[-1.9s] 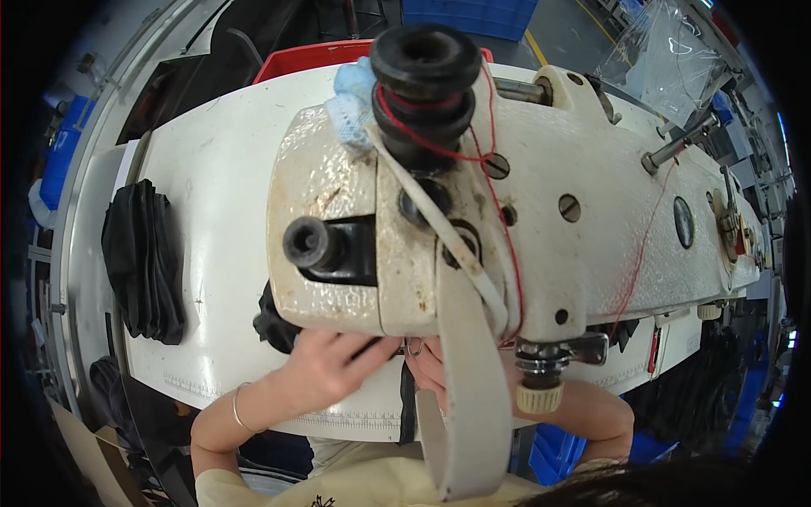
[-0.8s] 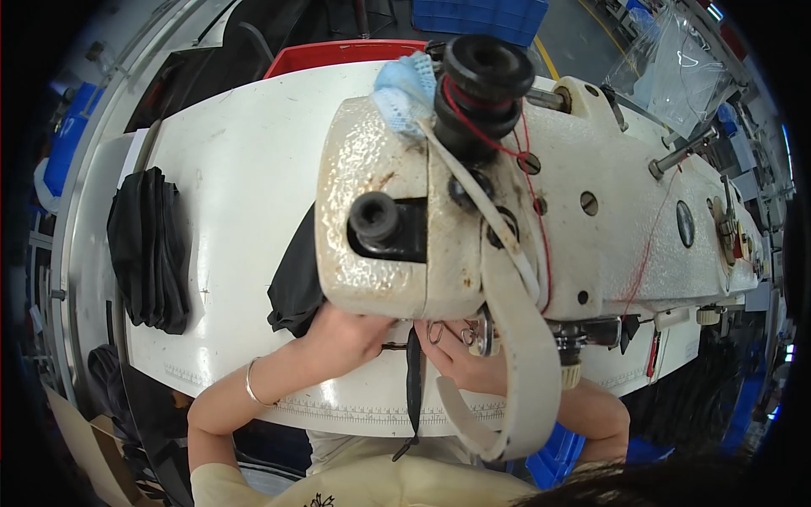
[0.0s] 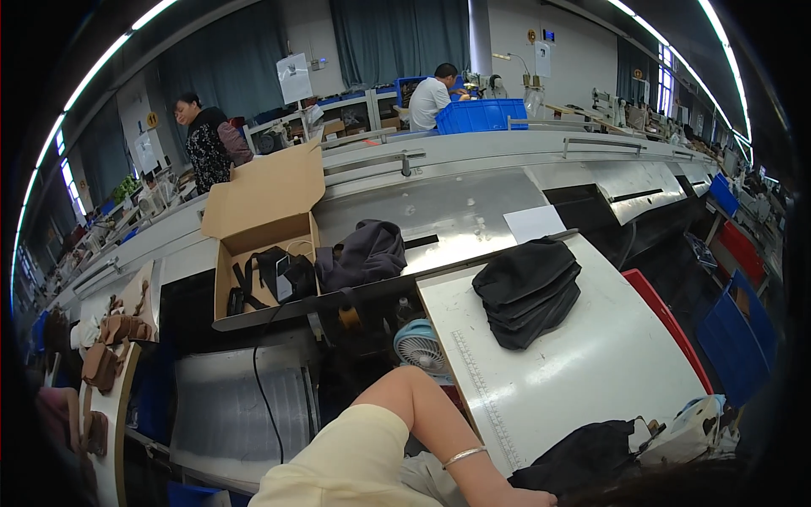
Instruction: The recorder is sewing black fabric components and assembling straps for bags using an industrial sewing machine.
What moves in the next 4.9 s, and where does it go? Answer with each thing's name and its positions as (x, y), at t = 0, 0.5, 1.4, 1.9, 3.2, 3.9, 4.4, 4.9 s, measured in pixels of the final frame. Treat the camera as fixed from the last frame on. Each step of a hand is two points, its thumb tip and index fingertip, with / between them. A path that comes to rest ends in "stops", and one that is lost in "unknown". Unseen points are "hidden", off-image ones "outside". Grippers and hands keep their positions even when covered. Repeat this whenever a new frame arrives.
black fabric bag lining with label: (583, 459) (589, 449) (554, 458) (555, 455) (545, 464) (592, 390) hidden hidden
narrow black zipper strip: outside outside outside outside (557, 506) (564, 504) outside (557, 506)
left hand: outside (545, 502)/(573, 496) outside (517, 504)/(540, 505) outside (565, 476)/(584, 477) (560, 475)/(573, 478) (589, 460)/(594, 462)
right hand: (511, 497)/(510, 481) outside outside outside outside outside/(574, 504) outside outside/(568, 499)

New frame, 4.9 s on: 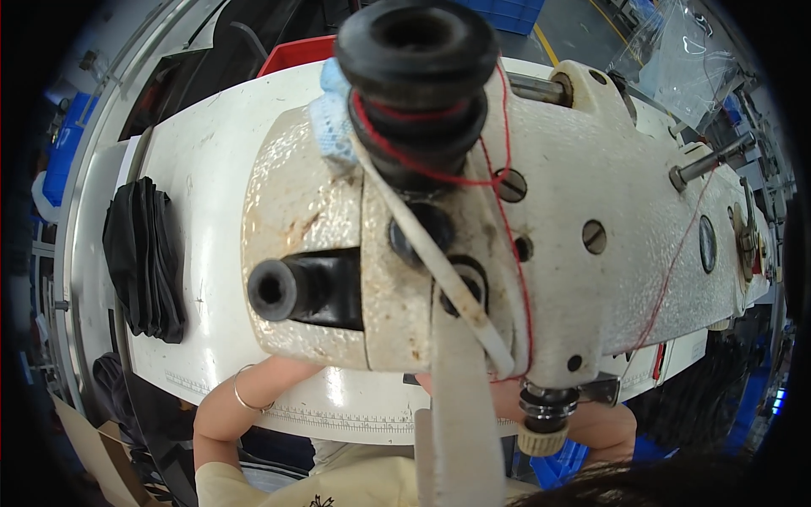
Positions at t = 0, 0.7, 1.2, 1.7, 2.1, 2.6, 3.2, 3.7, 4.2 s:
black fabric bag lining with label: hidden hidden (295, 249) (341, 178) (386, 171) (324, 204) (319, 240) (292, 269) (292, 269)
narrow black zipper strip: (411, 379) (411, 372) (411, 367) (419, 314) hidden hidden hidden hidden hidden
narrow black zipper strip: hidden hidden (442, 374) (450, 387) hidden hidden hidden (378, 363) (405, 373)
left hand: (362, 317)/(372, 309) (364, 347)/(381, 335) (375, 356)/(398, 333) (374, 306)/(388, 286) (416, 295)/(405, 270) (396, 340)/(383, 325) (405, 326)/(391, 265) (368, 329)/(377, 304) (401, 250)/(417, 223)
right hand: (416, 379)/(411, 360) (406, 379)/(401, 358) (450, 334)/(450, 324) (450, 308)/(432, 286) (441, 325)/(430, 309) (325, 347)/(326, 336) (306, 342)/(305, 332) (407, 382)/(385, 374) (451, 327)/(430, 309)

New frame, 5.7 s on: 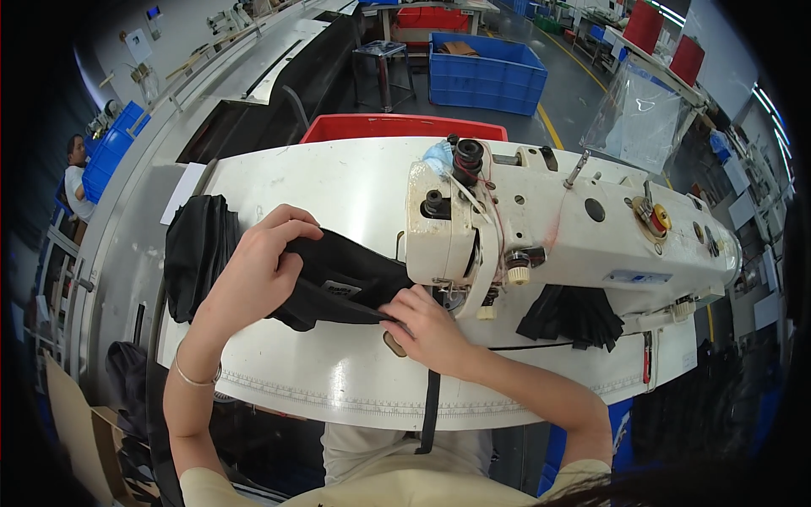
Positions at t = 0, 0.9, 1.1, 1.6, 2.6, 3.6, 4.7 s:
black fabric bag lining with label: (342, 279) (325, 301) (315, 300) (292, 319) (276, 328) (303, 335) (314, 311)
narrow black zipper strip: (432, 387) (433, 366) (426, 377) (423, 388) (416, 407) (426, 381) (424, 382)
left hand: (296, 271)/(322, 247) (402, 321)/(409, 305) (400, 316)/(410, 303) (392, 349)/(412, 332) (403, 344)/(414, 329) (409, 348)/(422, 329) (410, 334)/(424, 321)
right hand: (387, 327)/(386, 310) (439, 432)/(414, 392) (440, 385)/(425, 351) (444, 363)/(433, 350) (438, 376)/(440, 364) (448, 361)/(434, 345) (479, 342)/(459, 331)

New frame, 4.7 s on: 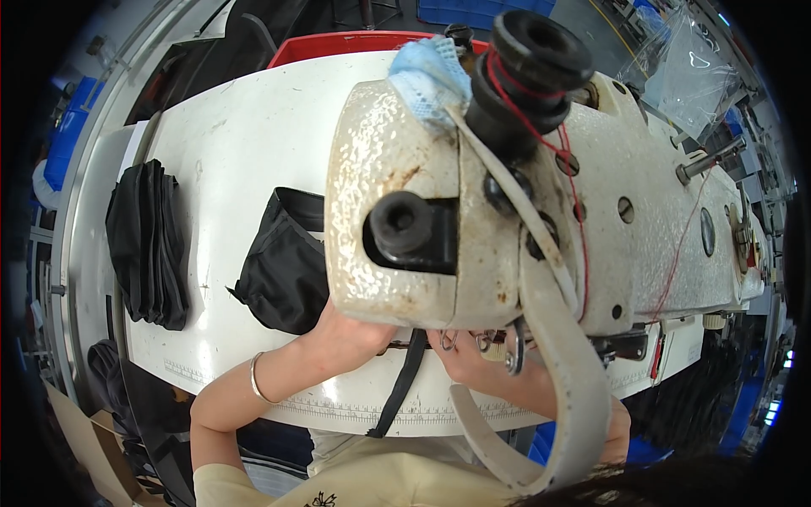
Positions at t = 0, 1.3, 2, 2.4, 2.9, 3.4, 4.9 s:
black fabric bag lining with label: (285, 264) (300, 271) (269, 304) (256, 314) (353, 335) stops
narrow black zipper strip: hidden hidden hidden hidden (390, 341) (355, 340) (361, 335)
narrow black zipper strip: (408, 374) (405, 369) (415, 385) (407, 383) (425, 346) (423, 346) (421, 338)
left hand: (389, 317)/(406, 302) (390, 332)/(401, 309) (392, 352)/(410, 336) (389, 346)/(406, 332) (382, 426)/(382, 424) (370, 426)/(392, 415) (393, 404)/(410, 385)
right hand: (475, 324)/(451, 309) (449, 342)/(432, 328) (441, 372)/(425, 347) (440, 355)/(434, 336) (442, 415)/(430, 403) (440, 425)/(431, 418) (450, 410)/(439, 395)

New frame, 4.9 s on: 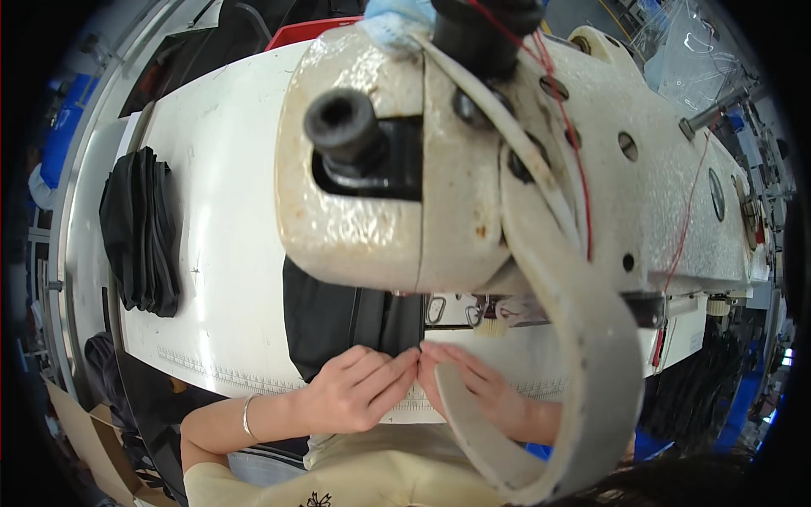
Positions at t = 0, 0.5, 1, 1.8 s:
left hand: (386, 389)/(404, 369) (373, 325)/(391, 313) (376, 331)/(402, 313) (375, 331)/(399, 315)
right hand: (445, 396)/(434, 380) (437, 330)/(440, 320) (443, 340)/(445, 328) (447, 326)/(449, 310)

